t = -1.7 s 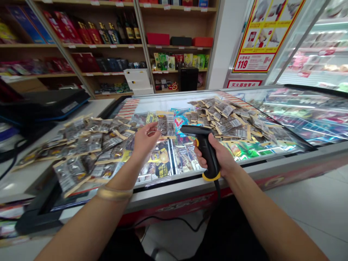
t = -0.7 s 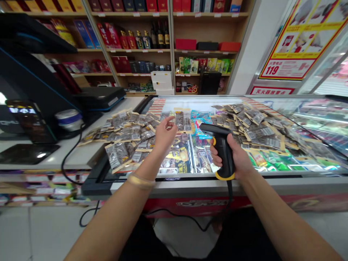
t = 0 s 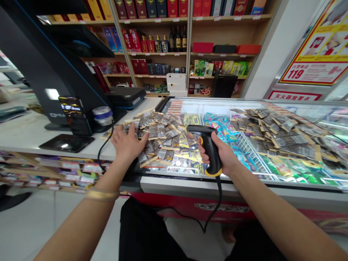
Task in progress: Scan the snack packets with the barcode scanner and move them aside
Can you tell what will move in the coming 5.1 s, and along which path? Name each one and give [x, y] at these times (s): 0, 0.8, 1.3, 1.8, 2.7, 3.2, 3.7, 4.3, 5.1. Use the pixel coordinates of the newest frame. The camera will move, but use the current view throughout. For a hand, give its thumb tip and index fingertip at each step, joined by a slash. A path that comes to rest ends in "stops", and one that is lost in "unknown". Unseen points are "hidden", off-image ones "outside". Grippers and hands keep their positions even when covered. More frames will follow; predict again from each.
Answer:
black and yellow barcode scanner: [208, 146] [237, 148] [328, 162] [329, 163] [259, 154] [258, 149] [219, 140] [227, 139] [341, 144]
clear snack packet with tan edges: hidden hidden [262, 143] [257, 145] [220, 126] [215, 120] [142, 124] [145, 120] hidden
left hand: [146, 133]/[133, 124] [162, 135]/[152, 118] [255, 140]/[243, 134] [250, 147]/[247, 143] [215, 131]/[213, 127] [210, 126]/[209, 123] [144, 124]/[136, 120] [151, 120]/[144, 110] [274, 114]/[266, 109]
right hand: [210, 130]/[200, 143] [241, 133]/[227, 145] [347, 150]/[312, 156] outside/[311, 157] [262, 137]/[248, 147] [264, 134]/[248, 146] [219, 123]/[210, 137] [229, 122]/[219, 136] outside/[325, 141]

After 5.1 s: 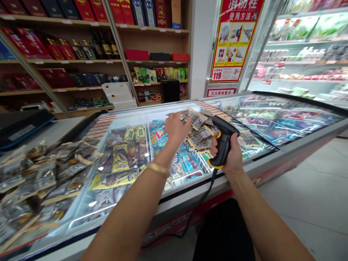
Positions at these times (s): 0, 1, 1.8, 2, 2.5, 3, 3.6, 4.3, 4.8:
black and yellow barcode scanner: [223, 138] [209, 145] [166, 166] [166, 166] [159, 163] [94, 170] [125, 161] [176, 148] [177, 147]
clear snack packet with tan edges: [185, 117] [169, 131] [143, 136] [143, 137] [138, 135] [47, 153] [35, 162] stops
clear snack packet with tan edges: hidden hidden hidden hidden hidden hidden hidden [159, 151] [151, 144]
left hand: [189, 118]/[184, 114] [163, 133]/[162, 137] [134, 143]/[132, 150] [134, 143]/[132, 150] [124, 142]/[124, 148] [32, 162]/[30, 154] [57, 153]/[56, 140] [163, 156]/[158, 152] [149, 151]/[145, 144]
right hand: [234, 130]/[217, 136] [218, 137]/[204, 142] [163, 156]/[160, 163] [161, 158]/[160, 162] [156, 154]/[155, 162] [86, 152]/[89, 169] [121, 143]/[119, 160] [175, 131]/[171, 145] [178, 132]/[171, 145]

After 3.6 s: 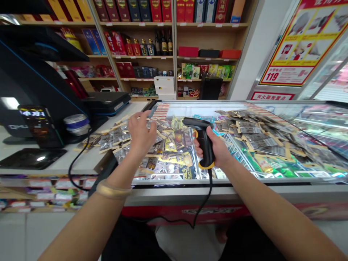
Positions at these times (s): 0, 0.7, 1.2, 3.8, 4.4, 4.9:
black and yellow barcode scanner: [203, 138] [243, 140] [245, 139] [183, 138] [279, 144] [299, 153]
clear snack packet with tan edges: hidden [213, 141] [208, 132] [113, 127] hidden hidden
clear snack packet with tan edges: hidden hidden hidden hidden [254, 125] [263, 138]
left hand: [153, 122]/[151, 112] [218, 145]/[211, 141] [206, 138]/[202, 132] [113, 119]/[115, 120] [227, 124]/[226, 119] [254, 145]/[252, 137]
right hand: [205, 124]/[196, 137] [248, 124]/[235, 137] [252, 125]/[237, 136] [184, 122]/[175, 133] [293, 132]/[267, 140] [320, 146]/[287, 150]

